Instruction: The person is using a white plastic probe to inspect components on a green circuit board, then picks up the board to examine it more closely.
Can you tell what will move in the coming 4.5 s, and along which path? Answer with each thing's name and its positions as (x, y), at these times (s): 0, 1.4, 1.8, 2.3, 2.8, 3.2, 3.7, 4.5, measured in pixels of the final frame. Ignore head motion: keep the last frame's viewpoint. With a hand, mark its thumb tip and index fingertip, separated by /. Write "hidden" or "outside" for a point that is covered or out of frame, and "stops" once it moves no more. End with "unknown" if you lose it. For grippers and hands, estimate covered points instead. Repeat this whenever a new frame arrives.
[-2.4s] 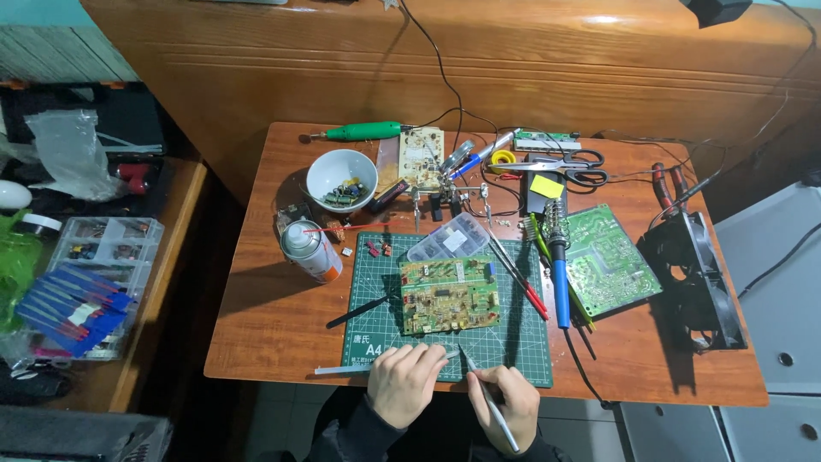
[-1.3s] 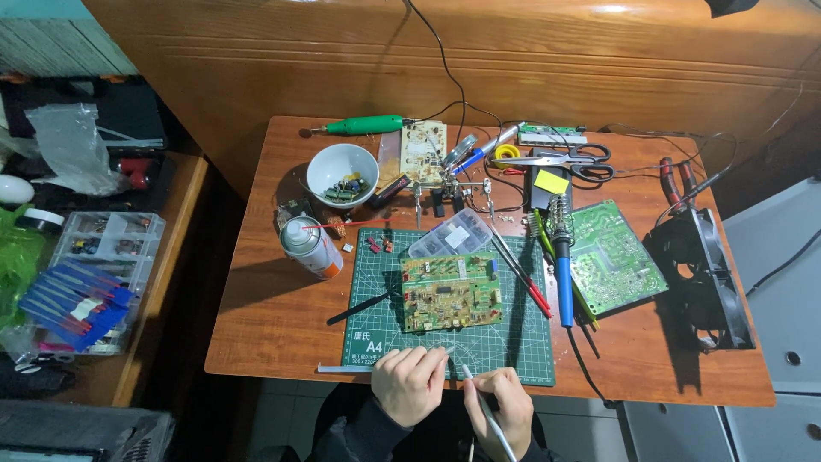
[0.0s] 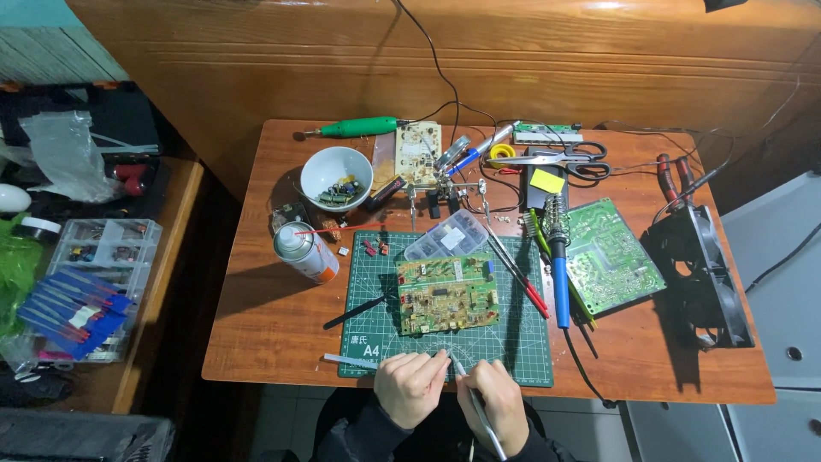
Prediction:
translucent white plastic stick: (377, 367) (375, 369) (376, 370) (375, 369) (374, 376) (376, 378) stops
left hand: (448, 359)/(446, 352) (447, 362)/(442, 369) (449, 362)/(443, 365) (449, 361)/(443, 366) (449, 359)/(441, 356) (448, 367)/(441, 364) (446, 360)/(433, 371) (443, 360)/(439, 365)
right hand: (457, 376)/(472, 395) (459, 375)/(470, 389) (462, 376)/(474, 389) (477, 370)/(485, 386) (464, 376)/(475, 391) (459, 376)/(474, 393) (459, 383)/(472, 399) (457, 384)/(470, 401)

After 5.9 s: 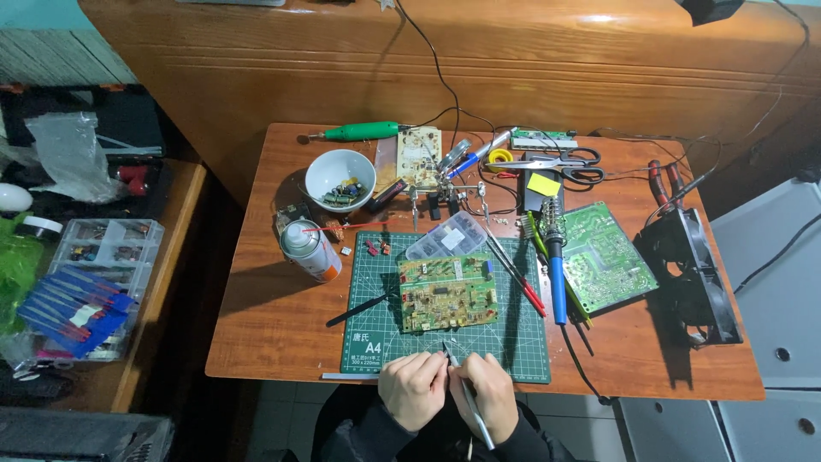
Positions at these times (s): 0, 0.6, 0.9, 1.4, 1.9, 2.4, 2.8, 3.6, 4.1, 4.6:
silver craft knife: (468, 397) (472, 397) (483, 400) (483, 398) (485, 397) (490, 396) (488, 403) (477, 405) stops
left hand: (445, 357)/(436, 375) (445, 360)/(437, 376) (446, 359)/(436, 375) (439, 353)/(434, 360) (443, 353)/(437, 355) (444, 353)/(438, 356) (445, 357)/(439, 359) (447, 358)/(436, 367) (449, 359)/(438, 374) (448, 361)/(440, 372)
right hand: (452, 369)/(465, 386) (455, 374)/(468, 388) (462, 374)/(474, 386) (462, 375)/(476, 388) (468, 372)/(477, 384) (472, 369)/(483, 380) (464, 379)/(478, 391) (461, 379)/(474, 398) (457, 381)/(469, 395) (455, 376)/(466, 393)

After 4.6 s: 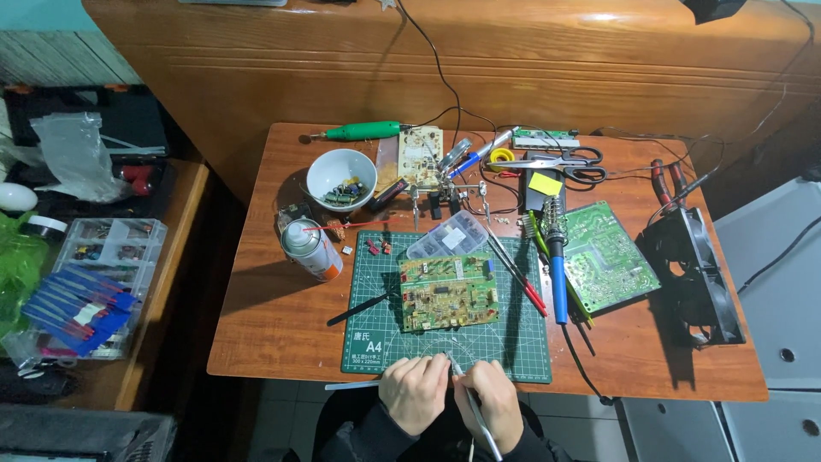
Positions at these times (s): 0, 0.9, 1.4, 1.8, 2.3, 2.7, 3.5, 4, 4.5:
silver craft knife: (475, 407) (473, 402) (479, 406) (485, 407) (496, 391) (498, 393) (492, 410) (482, 405) (478, 406)
left hand: (449, 361)/(441, 372) (448, 359)/(438, 372) (448, 358)/(438, 373) (447, 356)/(434, 371) (452, 355)/(441, 361) (451, 354)/(443, 355) (450, 355)/(441, 362) stops
right hand: (455, 376)/(466, 393) (455, 372)/(464, 382) (463, 377)/(473, 393) (466, 375)/(476, 391) (480, 362)/(492, 375) (480, 365)/(485, 369) (468, 377)/(476, 387) (461, 377)/(467, 384) (459, 379)/(468, 393)

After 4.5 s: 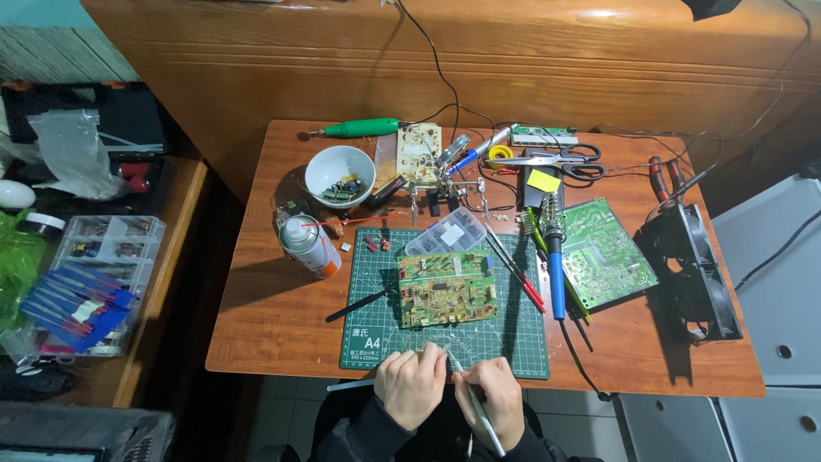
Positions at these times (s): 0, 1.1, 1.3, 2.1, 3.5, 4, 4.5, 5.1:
silver craft knife: (476, 402) (469, 394) (469, 390) (488, 398) (484, 394) (479, 394) (500, 403) (500, 401)
left hand: (445, 352)/(436, 360) (444, 357)/(434, 368) (445, 360)/(436, 369) (444, 354)/(436, 360) (431, 350)/(429, 334) (431, 347)/(430, 341) (432, 348)/(431, 344) (437, 350)/(435, 346)
right hand: (457, 374)/(466, 388) (452, 364)/(464, 382) (452, 361)/(465, 377) (464, 368)/(476, 379) (465, 367)/(477, 382) (460, 368)/(474, 383) (480, 366)/(488, 382) (482, 364)/(489, 381)

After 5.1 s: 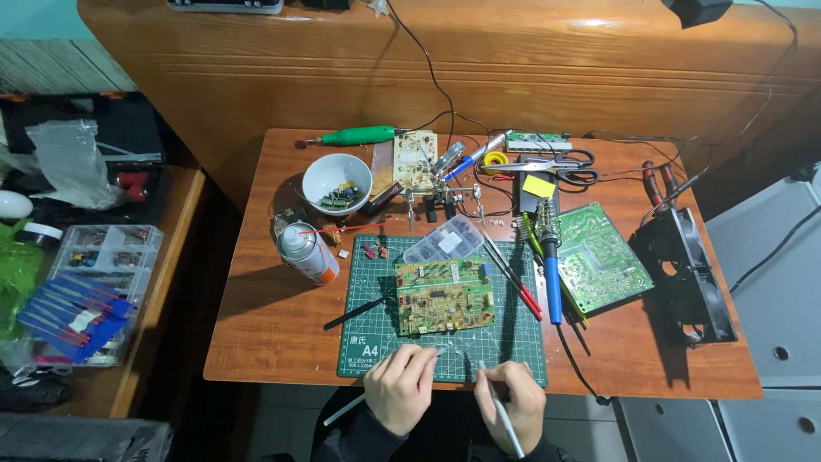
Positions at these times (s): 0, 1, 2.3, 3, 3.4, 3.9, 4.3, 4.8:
silver craft knife: (499, 407) (487, 403) (476, 408) (478, 409) (478, 409) (478, 407) (474, 409) (470, 405)
left hand: (435, 356)/(433, 352) (436, 356)/(436, 353) (439, 364)/(434, 377) stops
right hand: (481, 369)/(488, 387) (469, 373)/(481, 389) (457, 381)/(469, 398) (458, 382)/(475, 399) (457, 378)/(476, 399) (457, 375)/(473, 393) (455, 371)/(471, 394) (452, 372)/(465, 389)

